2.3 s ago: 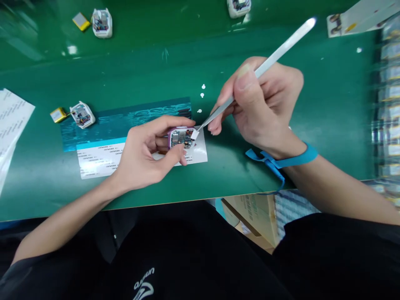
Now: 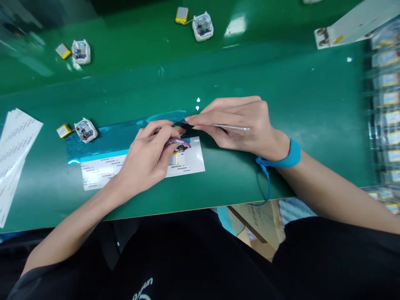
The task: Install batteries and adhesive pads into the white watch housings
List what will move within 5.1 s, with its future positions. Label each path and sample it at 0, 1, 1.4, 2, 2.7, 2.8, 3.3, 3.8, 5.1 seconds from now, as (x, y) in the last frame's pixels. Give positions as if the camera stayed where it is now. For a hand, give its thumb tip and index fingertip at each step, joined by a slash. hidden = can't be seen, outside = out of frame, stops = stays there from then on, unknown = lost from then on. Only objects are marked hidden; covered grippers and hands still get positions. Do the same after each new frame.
metal tweezers: (219, 126) (239, 121) (207, 176) (202, 176) (198, 167) (201, 167) (205, 161) (211, 157) (227, 145)
purple watch housing with battery: (179, 146) (95, 89) (134, 120) (145, 130) (144, 125) (143, 124) (139, 121) (146, 126) outside
white watch housing with battery: (81, 52) (81, 52) (81, 52) (81, 52) (81, 52) (81, 52) (81, 52) (81, 52) (36, 60)
left hand: (173, 142)/(180, 142) (111, 96)/(118, 93) (147, 121)/(137, 126) (153, 131)/(137, 145) (161, 123)/(148, 129) (162, 122)/(146, 128) (157, 121)/(145, 125) (160, 127)/(151, 127) (62, 61)/(30, 54)
right hand: (195, 127)/(184, 127) (210, 114)/(199, 113) (188, 162)/(173, 163) (182, 163)/(169, 167) (185, 158)/(166, 156) (186, 156)/(167, 154) (185, 152)/(163, 150) (188, 148)/(161, 151) (205, 136)/(181, 139)

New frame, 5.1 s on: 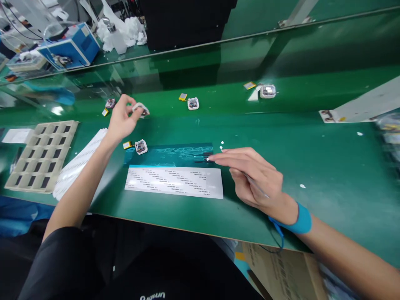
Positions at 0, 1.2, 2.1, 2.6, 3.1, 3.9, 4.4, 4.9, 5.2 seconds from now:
metal tweezers: (244, 174) (222, 193) (232, 189) (229, 193) (223, 187) (230, 174) (249, 160) (234, 170) (233, 170)
white watch housing with battery: (141, 110) (197, 166) (202, 171) (202, 171) (200, 170) (202, 174) (200, 169) stops
left hand: (149, 110)/(136, 106) (206, 166)/(191, 162) (207, 169)/(212, 169) (208, 170)/(212, 171) (206, 169)/(205, 164) (206, 177)/(202, 174) (208, 169)/(204, 169) stops
right hand: (229, 167)/(213, 164) (209, 174)/(204, 167) (223, 165)/(206, 164) (220, 171)/(205, 164) (222, 167)/(209, 164) (206, 174)/(207, 172) (239, 143)/(228, 169) (216, 166)/(216, 185) (211, 187)/(216, 186)

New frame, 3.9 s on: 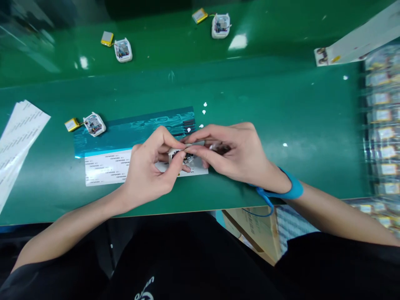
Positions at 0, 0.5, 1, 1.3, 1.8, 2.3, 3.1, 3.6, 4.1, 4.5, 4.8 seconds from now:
metal tweezers: (216, 147) (242, 123) (221, 140) (219, 139) (246, 111) (237, 113) (269, 97) (233, 103) (251, 107) (229, 162) (218, 167)
white watch housing with battery: (181, 156) (178, 147) (178, 147) (179, 147) (189, 157) (193, 158) (189, 147) (186, 148) (148, 100) (160, 118) (158, 122)
left hand: (186, 154)/(180, 153) (188, 144)/(183, 144) (183, 142)/(181, 143) (185, 142)/(183, 144) (192, 162)/(204, 148) (194, 170)/(204, 147) (185, 150)/(194, 139) (182, 147)/(191, 142) (146, 108)/(156, 108) (160, 120)/(156, 127) (164, 126)/(153, 132)
right hand: (185, 151)/(187, 147) (231, 97)/(213, 139) (198, 138)/(199, 161) (194, 167)/(199, 162) (221, 116)/(210, 140) (205, 119)/(204, 145) (223, 104)/(210, 126) (202, 111)/(200, 128) (216, 105)/(202, 101) (194, 153)/(186, 145) (189, 159)/(176, 153)

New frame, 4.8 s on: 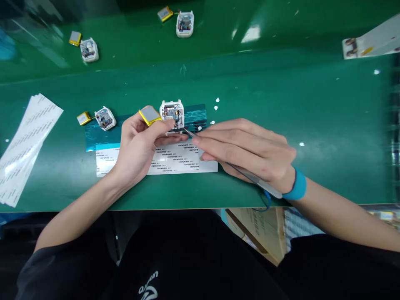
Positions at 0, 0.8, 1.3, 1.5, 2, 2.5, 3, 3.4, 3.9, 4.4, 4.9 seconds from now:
metal tweezers: (233, 164) (225, 167) (234, 163) (241, 161) (239, 161) (256, 166) (252, 143) (220, 156) (217, 175) (257, 157) (244, 167)
white watch housing with battery: (173, 116) (178, 119) (178, 115) (172, 111) (82, 42) stops
white watch housing with battery: (89, 51) (89, 51) (89, 51) (89, 51) (69, 50) (49, 49) hidden (196, 135) (195, 142) (211, 154) (208, 151)
left hand: (176, 121)/(164, 126) (183, 123)/(171, 129) (185, 121)/(173, 124) (182, 119)/(169, 115) (90, 38)/(76, 35) (76, 33)/(48, 46) (206, 119)/(202, 112) (200, 126)/(197, 121) (193, 133)/(200, 127) (214, 150)/(216, 140) (210, 151)/(213, 142)
right hand: (201, 156)/(188, 149) (196, 159)/(184, 153) (199, 154)/(186, 145) (205, 152)/(194, 142) (206, 151)/(197, 146) (219, 160)/(201, 145) (205, 140)/(216, 118) (202, 143)/(205, 125) (210, 147)/(199, 147) (214, 138)/(209, 142) (225, 136)/(203, 137)

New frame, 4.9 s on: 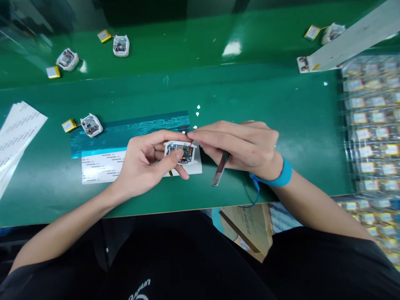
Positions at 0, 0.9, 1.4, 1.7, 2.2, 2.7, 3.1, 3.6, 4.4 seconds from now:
metal tweezers: (221, 167) (195, 173) (208, 145) (219, 127) (229, 117) (210, 121) (215, 110) (228, 113) (222, 118)
white watch housing with battery: (180, 152) (177, 151) (179, 153) (181, 151) (173, 148) (170, 144) (168, 142) (182, 146) (179, 149)
left hand: (190, 153)/(192, 145) (188, 150)/(173, 144) (187, 150)/(172, 152) (187, 154)/(179, 145) (180, 145)/(177, 146) (178, 142)/(173, 140) (177, 139)/(173, 139) (189, 158)/(193, 137) (183, 149)/(190, 139)
right hand: (204, 139)/(184, 141) (199, 150)/(184, 143) (187, 141)/(182, 143) (184, 139)/(182, 145) (212, 102)/(204, 139) (193, 116)/(191, 140) (200, 101)/(195, 125) (209, 109)/(199, 127) (202, 117)/(197, 137)

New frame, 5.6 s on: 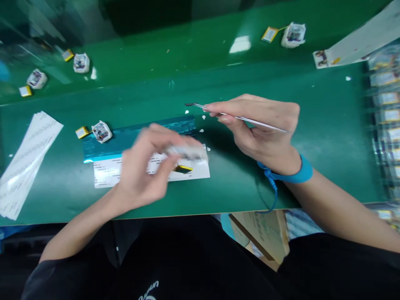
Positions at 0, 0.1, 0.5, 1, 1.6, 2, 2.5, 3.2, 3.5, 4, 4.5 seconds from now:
metal tweezers: (241, 118) (243, 117) (224, 167) (214, 170) (213, 169) (214, 164) (218, 156) (219, 158) (218, 161) (218, 158) (218, 150)
white watch housing with battery: (186, 152) (135, 101) (153, 120) (160, 131) (160, 128) (159, 125) (159, 125) (121, 63) (111, 63) stops
white watch housing with battery: (81, 63) (81, 63) (81, 63) (81, 63) (81, 63) (81, 63) (81, 63) (81, 63) (32, 63) (10, 39) (183, 152)
left hand: (180, 137)/(181, 135) (141, 105)/(140, 106) (160, 124)/(154, 126) (168, 135)/(155, 141) (172, 130)/(163, 132) (171, 127)/(161, 131) (172, 131)/(166, 122) (127, 67)/(123, 61) (65, 67)/(53, 67) (61, 53)/(52, 52) (195, 149)/(196, 147)
right hand: (218, 117)/(204, 109) (219, 119)/(208, 105) (198, 162)/(182, 157) (194, 163)/(177, 161) (195, 161)/(174, 155) (196, 158)/(176, 150) (199, 153)/(176, 147) (200, 152)/(184, 142) (203, 155)/(187, 144) (200, 153)/(183, 140) (193, 148)/(192, 141)

